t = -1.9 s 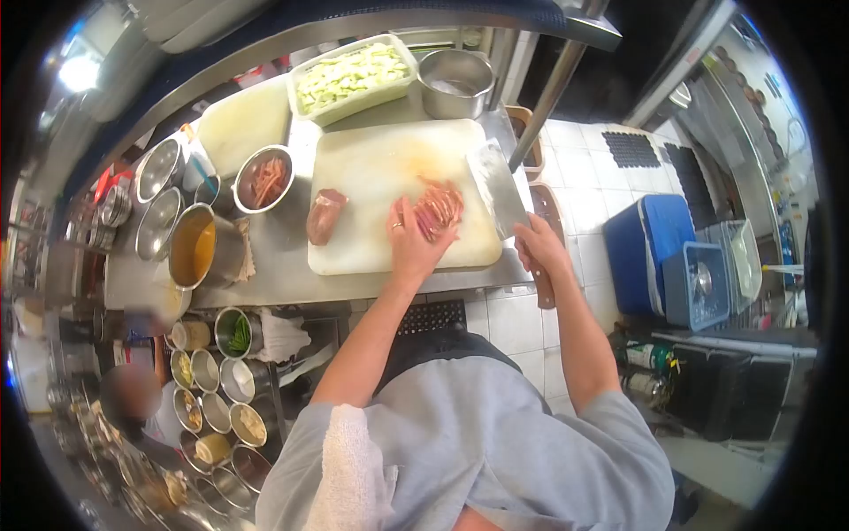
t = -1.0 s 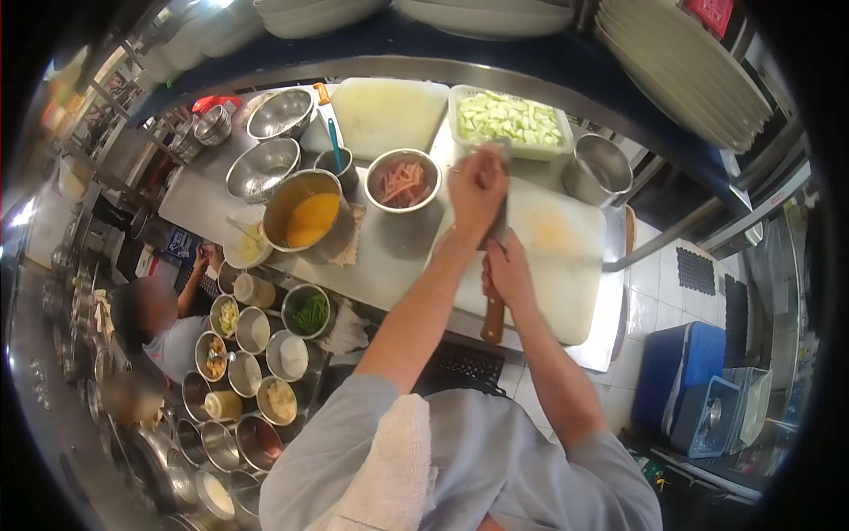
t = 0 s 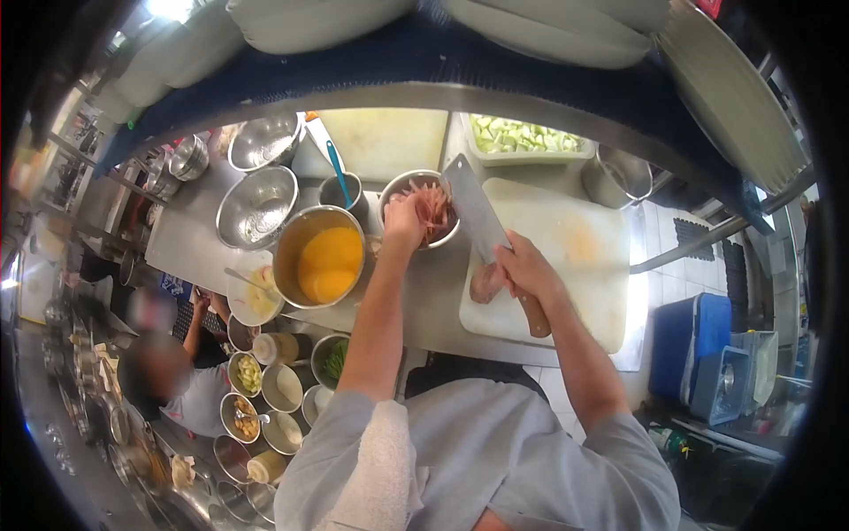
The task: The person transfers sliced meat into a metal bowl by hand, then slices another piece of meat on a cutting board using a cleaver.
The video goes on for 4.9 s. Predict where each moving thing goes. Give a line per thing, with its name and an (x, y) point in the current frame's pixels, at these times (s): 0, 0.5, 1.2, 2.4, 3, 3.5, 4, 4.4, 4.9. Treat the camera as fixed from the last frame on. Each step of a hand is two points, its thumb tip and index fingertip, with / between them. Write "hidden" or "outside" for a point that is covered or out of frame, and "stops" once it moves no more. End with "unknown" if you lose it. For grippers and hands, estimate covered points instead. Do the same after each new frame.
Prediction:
cleaver with wooden handle: (482, 223) (492, 230) (503, 237) (617, 320) (618, 318) (616, 309) (600, 315) (590, 303) (600, 308)
chunk of raw meat: (487, 281) (487, 281) (487, 281) (487, 281) (513, 275) (548, 297) (550, 301) (551, 296) (549, 306)
left hand: (425, 223)/(419, 202) (426, 203)/(433, 189) (433, 225)/(433, 209) (432, 199)/(434, 188) (519, 296)/(519, 261) (550, 308)/(552, 288) (547, 310)/(553, 293) (544, 302)/(554, 286) (530, 313)/(551, 303)
right hand: (497, 252)/(497, 254) (506, 260)/(504, 259) (514, 258)/(512, 259) (617, 346)/(614, 341) (619, 344)/(616, 341) (620, 344)/(618, 341) (610, 346)/(613, 336) stops

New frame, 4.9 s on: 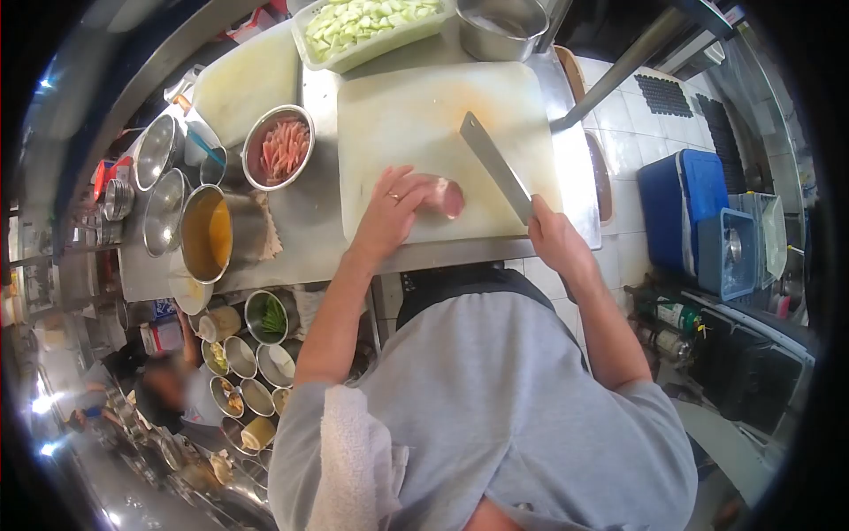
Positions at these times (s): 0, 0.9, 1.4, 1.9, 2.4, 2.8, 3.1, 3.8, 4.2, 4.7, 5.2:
cleaver with wooden handle: (508, 181) (507, 181) (509, 180) (486, 181) (489, 181) (482, 181) (484, 181) (480, 190) (465, 201) (477, 184) (326, 144)
chunk of raw meat: (436, 195) (438, 174) (441, 190) (447, 190) (448, 191) (447, 189) (439, 215) (446, 206) (445, 208) (447, 202) (427, 202)
left hand: (411, 210)/(429, 192) (429, 188)/(434, 163) (433, 199)/(431, 176) (437, 203)/(440, 174) (442, 202)/(442, 175) (435, 202)/(445, 182) (428, 230)/(443, 207) (439, 212)/(441, 199) (441, 211)/(444, 195) (431, 206)/(433, 194) (326, 183)/(325, 156)
right hand: (534, 219)/(538, 210) (533, 222)/(536, 213) (534, 226)/(536, 214) (517, 219)/(519, 210) (517, 220)/(517, 200) (513, 223)/(513, 209) (515, 224)/(511, 204) (515, 235)/(512, 222) (516, 255)/(510, 236) (531, 237)/(520, 211) (378, 154)/(358, 150)

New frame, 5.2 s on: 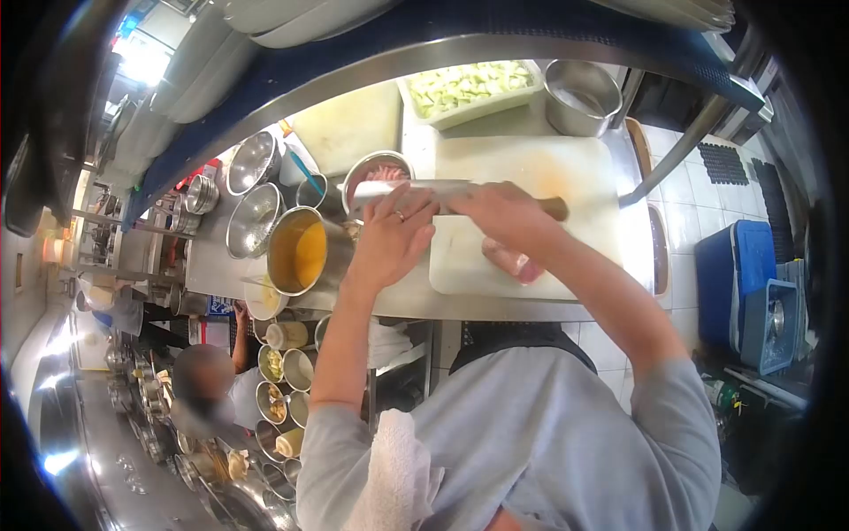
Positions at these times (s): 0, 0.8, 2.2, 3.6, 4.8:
cleaver with wooden handle: (432, 195) (585, 250) (539, 257) (541, 264) (529, 251)
chunk of raw meat: (512, 260) (527, 264) (530, 258) stops
left hand: (432, 230)/(432, 206) (517, 263)/(521, 256) stops
right hand: (477, 213)/(460, 206) (598, 289)/(602, 280) (568, 303)/(567, 292) (567, 304)/(566, 293) (550, 291)/(554, 282)

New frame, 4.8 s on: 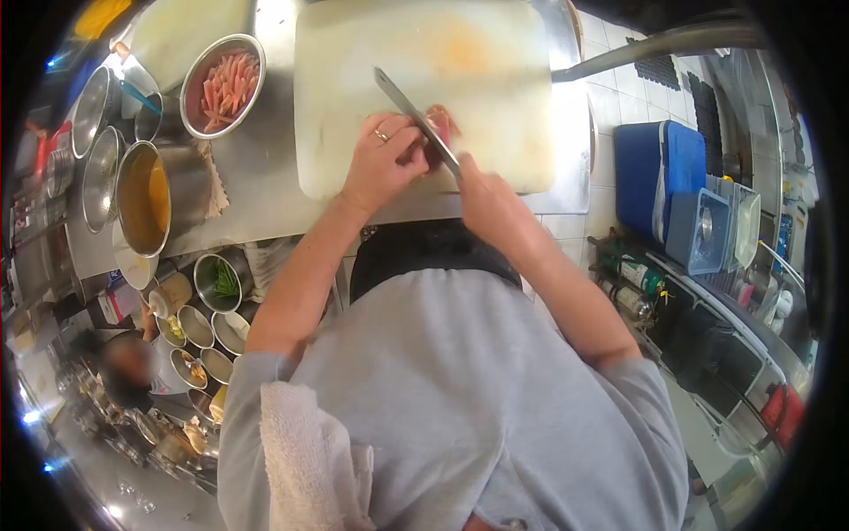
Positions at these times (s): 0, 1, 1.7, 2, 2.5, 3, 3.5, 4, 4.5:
cleaver with wooden handle: (430, 134) (456, 165) (416, 120) (454, 151) (456, 175) (428, 143) (408, 119) (432, 141) (433, 153)
left hand: (417, 152)/(419, 137) (416, 160)/(414, 137) (414, 158)/(413, 137) (409, 158)/(409, 140) (409, 159)/(412, 135) (408, 157)/(407, 133) (405, 157)/(405, 136) (408, 158)/(406, 140) (401, 160)/(404, 137)
right hand: (462, 185)/(468, 174) (497, 230)/(500, 215) (446, 172)/(448, 156) (484, 190)/(492, 178) (492, 238)/(501, 228) (469, 204)/(472, 191) (450, 177)/(446, 160) (457, 192)/(464, 175) (469, 212)/(475, 196)

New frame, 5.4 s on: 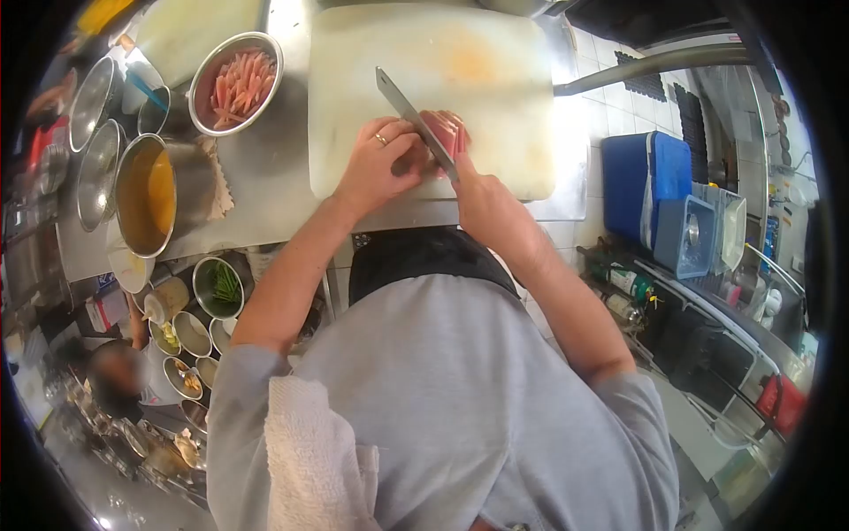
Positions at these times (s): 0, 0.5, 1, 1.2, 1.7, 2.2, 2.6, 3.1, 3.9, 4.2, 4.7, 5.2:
cleaver with wooden handle: (430, 137) (437, 146) (465, 178) (482, 184) (486, 126) (439, 158) (421, 130) (435, 151) (433, 150) (454, 155) (455, 172) (435, 152)
right hand: (462, 189)/(463, 174) (466, 198)/(470, 190) (485, 219)/(483, 197) (505, 231)/(503, 211) (513, 186)/(523, 182) (484, 227)/(484, 215) (465, 196)/(461, 180) (476, 206)/(474, 194) (468, 199)/(469, 186) (488, 192)/(496, 184) (498, 231)/(504, 221) (472, 204)/(477, 190)

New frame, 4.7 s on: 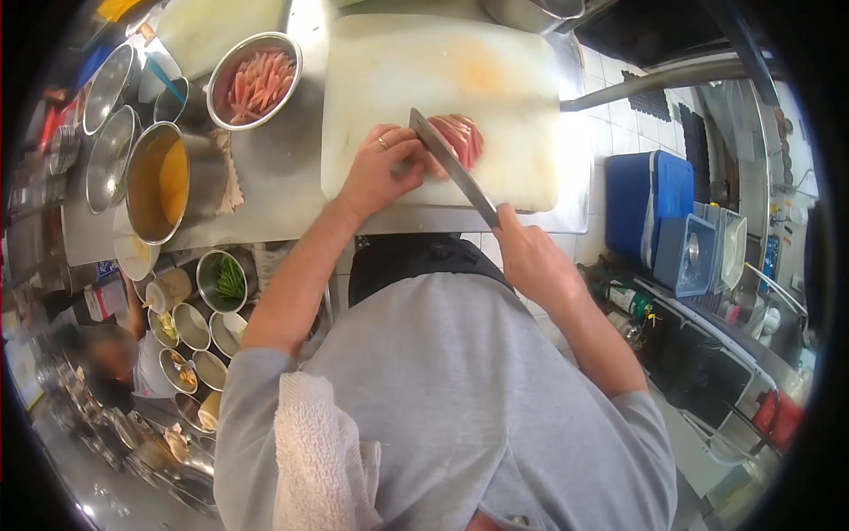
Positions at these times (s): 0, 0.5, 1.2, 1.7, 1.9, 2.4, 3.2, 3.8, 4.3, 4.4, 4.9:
cleaver with wooden handle: (463, 179) (445, 159) (435, 148) (459, 166) (465, 145) (457, 178) (445, 175) (413, 133) (439, 162) (418, 140) (412, 129)
left hand: (416, 165)/(421, 147) (416, 167)/(420, 145) (416, 165)/(419, 148) (412, 173)/(415, 164) (408, 169)/(411, 155) (409, 168)/(409, 151) stops
right hand: (502, 237)/(508, 228) (478, 211)/(483, 198) (463, 196)/(469, 185) (484, 201)/(492, 197) (493, 193)/(504, 187) (484, 221)/(491, 213) (484, 233)/(490, 226) (446, 181)/(450, 169) (472, 211)/(478, 201) (455, 187)/(460, 177) (446, 176)/(450, 162)

